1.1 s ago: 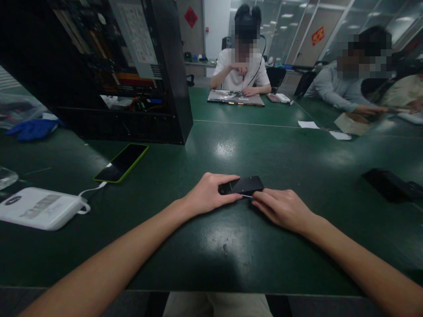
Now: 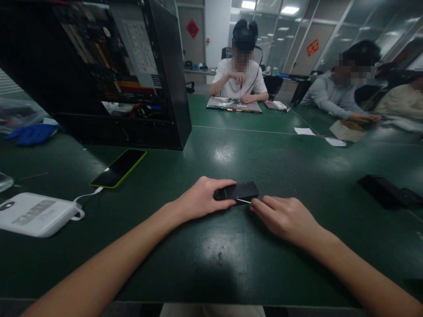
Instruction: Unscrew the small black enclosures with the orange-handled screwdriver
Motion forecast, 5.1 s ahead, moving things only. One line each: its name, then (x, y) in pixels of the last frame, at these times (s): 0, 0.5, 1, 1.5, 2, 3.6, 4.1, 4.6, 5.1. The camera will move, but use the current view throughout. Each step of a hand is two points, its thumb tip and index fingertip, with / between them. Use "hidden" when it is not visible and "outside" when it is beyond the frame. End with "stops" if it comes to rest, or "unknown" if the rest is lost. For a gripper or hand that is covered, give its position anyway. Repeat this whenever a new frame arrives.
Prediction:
orange-handled screwdriver: (249, 203) (250, 202) (257, 204) (268, 179) (259, 187) (251, 214) stops
small black enclosure with green circuit board: (237, 195) (239, 194) (239, 194) (237, 194) (237, 194) outside outside stops
flat black enclosure lid: (239, 190) (240, 189) (240, 187) (226, 170) (224, 179) (223, 180) (215, 174) (231, 195) hidden
left hand: (235, 203)/(238, 184) (232, 201)/(235, 181) (232, 198)/(235, 186) (216, 167)/(218, 171) (215, 176)/(217, 176) (221, 176)/(222, 176) (213, 167)/(213, 170) (239, 194)/(241, 190) (246, 216)/(249, 202)
right hand: (256, 209)/(254, 205) (255, 210)/(254, 206) (263, 211)/(261, 206) (271, 190)/(264, 181) (262, 193)/(257, 189) (397, 220)/(413, 198) (241, 198)/(239, 191) (238, 189)/(229, 203) (387, 202)/(384, 187)

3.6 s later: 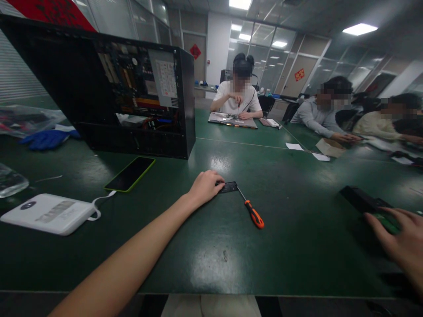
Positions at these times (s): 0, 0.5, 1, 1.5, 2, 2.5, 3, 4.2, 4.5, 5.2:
small black enclosure with green circuit board: (387, 225) (375, 226) stops
flat black enclosure lid: (227, 187) (220, 181) (236, 197) (357, 195) (381, 222) (375, 224) (374, 220) (381, 222) (379, 221) (374, 220)
small black enclosure with green circuit board: (360, 200) (360, 200) (360, 200) (360, 200) (360, 200) (360, 200) (360, 200) (360, 200) (360, 200) (339, 191)
left hand: (223, 184)/(224, 184) (217, 175)/(217, 178) (242, 197)/(244, 194) (248, 216)/(250, 204) (246, 214)/(249, 207) (245, 214)/(247, 210) (243, 210)/(245, 209) (245, 217)/(242, 217) (245, 218)/(242, 218) (244, 215)/(245, 215)
right hand: (368, 221)/(376, 202) (242, 203)/(240, 197) (241, 193)/(233, 206) (359, 206)/(357, 195) (389, 229)/(388, 222) (383, 228)/(379, 219) (380, 229)/(378, 217) (397, 249)/(393, 226) unknown

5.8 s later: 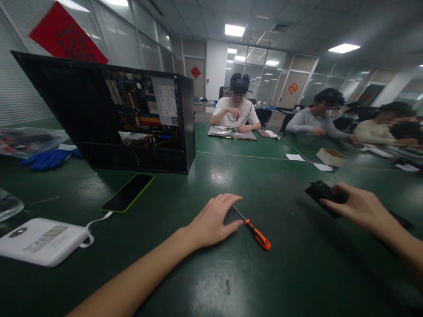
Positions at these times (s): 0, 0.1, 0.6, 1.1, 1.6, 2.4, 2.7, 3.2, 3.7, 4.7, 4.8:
orange-handled screwdriver: (254, 232) (254, 232) (254, 232) (265, 208) (274, 205) (246, 198) (257, 193) (247, 202) (246, 203) (242, 195) (242, 198)
small black enclosure with green circuit board: (325, 198) (297, 208) (232, 227) (236, 228) (237, 229) (236, 227) (234, 228) stops
flat black enclosure lid: (325, 193) (297, 203) (233, 223) (236, 224) (236, 225) (234, 223) (233, 224) stops
left hand: (242, 224)/(244, 201) (247, 226)/(245, 195) (231, 232)/(233, 219) (240, 235)/(242, 219) (241, 236)/(246, 220) (240, 237)/(241, 219) (233, 235)/(239, 218) (229, 234)/(236, 219) stops
right hand: (324, 200)/(332, 200) (296, 210)/(305, 208) (241, 243)/(237, 214) (267, 212)/(262, 208) (277, 202)/(282, 189) (240, 192)/(238, 193) (252, 199)/(248, 193) (244, 206)/(244, 208) (245, 206)/(244, 208) (229, 196)/(234, 191) (231, 199)/(232, 196)

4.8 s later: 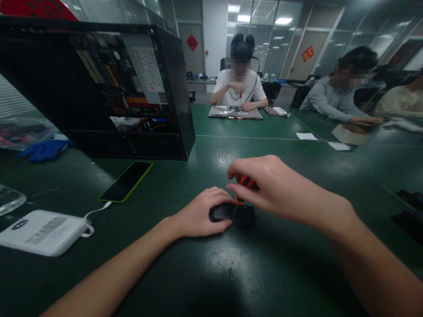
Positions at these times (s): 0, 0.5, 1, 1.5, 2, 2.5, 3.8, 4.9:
orange-handled screwdriver: (243, 188) (243, 195) (284, 212) (286, 213) (279, 214) (272, 217) (251, 220) (254, 226)
left hand: (230, 223)/(237, 206) (244, 226)/(242, 208) (240, 232)/(242, 212) (243, 231)/(245, 212) (242, 231)/(243, 210) (242, 231)/(243, 211) (240, 229)/(237, 209) (236, 226)/(240, 207)
right hand: (230, 189)/(232, 184) (238, 195)/(231, 196) (285, 218)/(270, 220) (285, 217)/(269, 213) (294, 223)/(271, 218) (278, 223)/(262, 216) (254, 225)/(246, 220) (258, 231)/(249, 225)

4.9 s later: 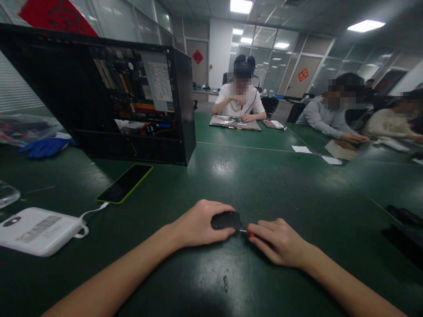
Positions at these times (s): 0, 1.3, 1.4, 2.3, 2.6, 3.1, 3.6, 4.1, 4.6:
orange-handled screwdriver: (251, 234) (259, 231) (258, 232) (266, 227) (265, 227) (278, 221) (277, 230) (277, 229) (277, 226)
small black enclosure with green circuit board: (226, 223) (227, 225) (227, 226) (226, 235) (221, 239) (228, 232) (231, 226) stops
flat black enclosure lid: (226, 220) (228, 221) (228, 222) (229, 231) (224, 234) (230, 229) (233, 222) stops
left hand: (233, 233)/(238, 214) (217, 256)/(241, 204) (217, 255)/(242, 207) (221, 281)/(243, 207) (210, 275)/(241, 210) (230, 268)/(244, 209) (240, 260)/(243, 199) (240, 259)/(241, 195) (242, 257)/(241, 197)
right hand: (254, 240)/(246, 233) (256, 238)/(247, 234) (257, 240)/(248, 237) (262, 234)/(255, 234) (263, 233)/(257, 235) (276, 227)/(267, 226) (276, 237)/(271, 238) (278, 236)/(271, 236) (277, 235)/(269, 234)

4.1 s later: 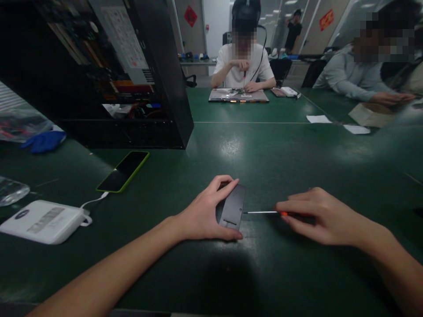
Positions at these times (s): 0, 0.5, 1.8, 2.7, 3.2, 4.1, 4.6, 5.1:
orange-handled screwdriver: (284, 214) (283, 211) (264, 222) (270, 200) (250, 183) (245, 214) stops
small black enclosure with green circuit board: (233, 208) (233, 207) (233, 209) (233, 208) (233, 208) (229, 210) (382, 167) (394, 176)
flat black enclosure lid: (233, 206) (233, 205) (233, 206) (210, 171) (213, 188) (208, 207) stops
left hand: (242, 245)/(242, 179) (243, 243)/(242, 180) (245, 240)/(244, 186) (213, 172)/(216, 169) (211, 184)/(214, 184) (209, 186)/(206, 186) (211, 195)/(198, 201) (210, 197)/(203, 203)
right hand: (285, 221)/(276, 220) (283, 220)/(274, 219) (265, 230)/(257, 225) (272, 204)/(263, 197) (262, 198)/(249, 189) (239, 202)/(219, 201) (387, 165)/(394, 167) unknown

